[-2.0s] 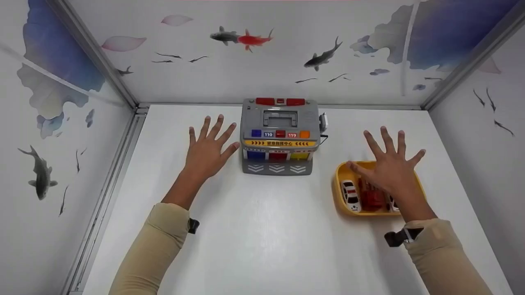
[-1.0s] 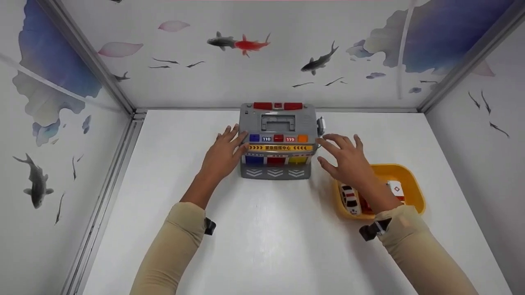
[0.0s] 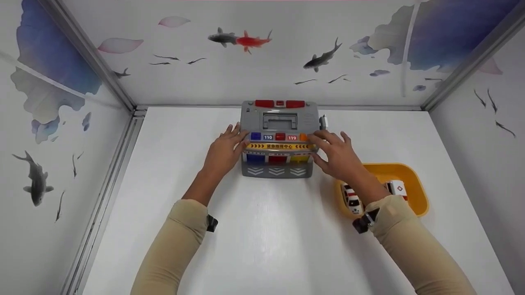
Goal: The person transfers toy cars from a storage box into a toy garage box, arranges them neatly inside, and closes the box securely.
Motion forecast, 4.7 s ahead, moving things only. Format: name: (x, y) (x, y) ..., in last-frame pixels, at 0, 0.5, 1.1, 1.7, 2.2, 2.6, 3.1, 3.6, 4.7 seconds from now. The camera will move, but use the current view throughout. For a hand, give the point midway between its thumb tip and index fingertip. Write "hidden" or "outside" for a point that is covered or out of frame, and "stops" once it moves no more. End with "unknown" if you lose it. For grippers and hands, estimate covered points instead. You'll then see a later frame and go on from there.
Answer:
right hand: (312, 147) (313, 147) (313, 147) (314, 147) (315, 148) (334, 155) (367, 171) (391, 189) (388, 197)

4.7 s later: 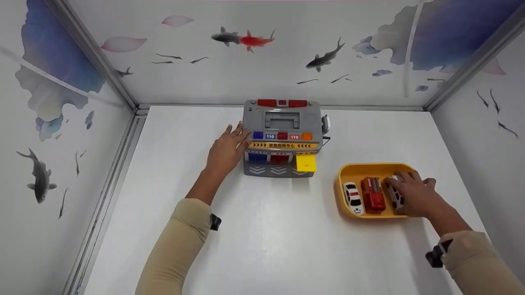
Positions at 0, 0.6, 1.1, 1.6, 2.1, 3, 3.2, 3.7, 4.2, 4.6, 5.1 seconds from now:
white toy ambulance: (398, 195) (393, 186) (371, 182) (348, 185) (333, 188) (306, 198) (303, 196) (301, 189) (301, 182) (301, 180) (300, 177)
right hand: (390, 197) (384, 186) (361, 182) (338, 183) (324, 187) (300, 194) (297, 193) (295, 186) (299, 185) (300, 187) (305, 177)

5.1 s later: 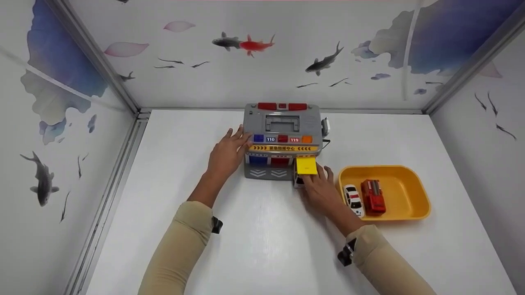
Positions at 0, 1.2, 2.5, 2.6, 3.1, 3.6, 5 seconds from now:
right hand: (305, 179) (306, 181) (306, 186) (306, 187) (307, 183) (311, 183) (305, 162)

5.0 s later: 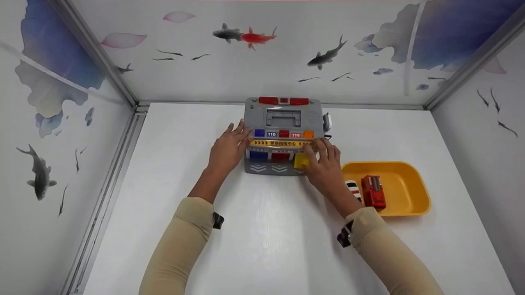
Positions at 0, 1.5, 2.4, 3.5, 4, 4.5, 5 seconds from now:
right hand: (306, 157) (307, 150) (305, 153) (282, 148) (285, 149) (284, 154) (307, 164)

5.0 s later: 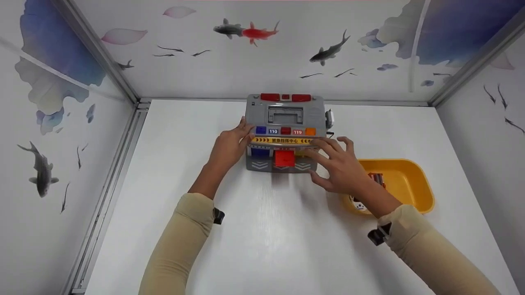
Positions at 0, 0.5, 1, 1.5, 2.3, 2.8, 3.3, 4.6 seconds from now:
red toy fire truck: (377, 182) (377, 182) (377, 182) (377, 192) (380, 187) (374, 183) (359, 182) (315, 185)
right hand: (309, 162) (340, 173) (361, 184) (370, 194) (374, 191) (369, 186) (355, 182) (312, 186)

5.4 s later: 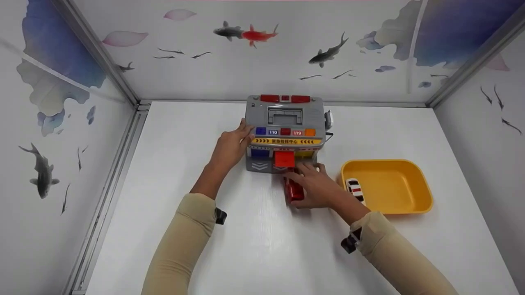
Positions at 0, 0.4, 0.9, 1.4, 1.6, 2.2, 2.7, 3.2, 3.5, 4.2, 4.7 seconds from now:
red toy fire truck: (294, 187) (287, 186) (284, 181) (284, 178) (282, 177) (280, 174) (279, 173) (278, 171) (277, 170) hidden hidden
right hand: (289, 190) (284, 189) (280, 184) (285, 186) (285, 184) (286, 177) stops

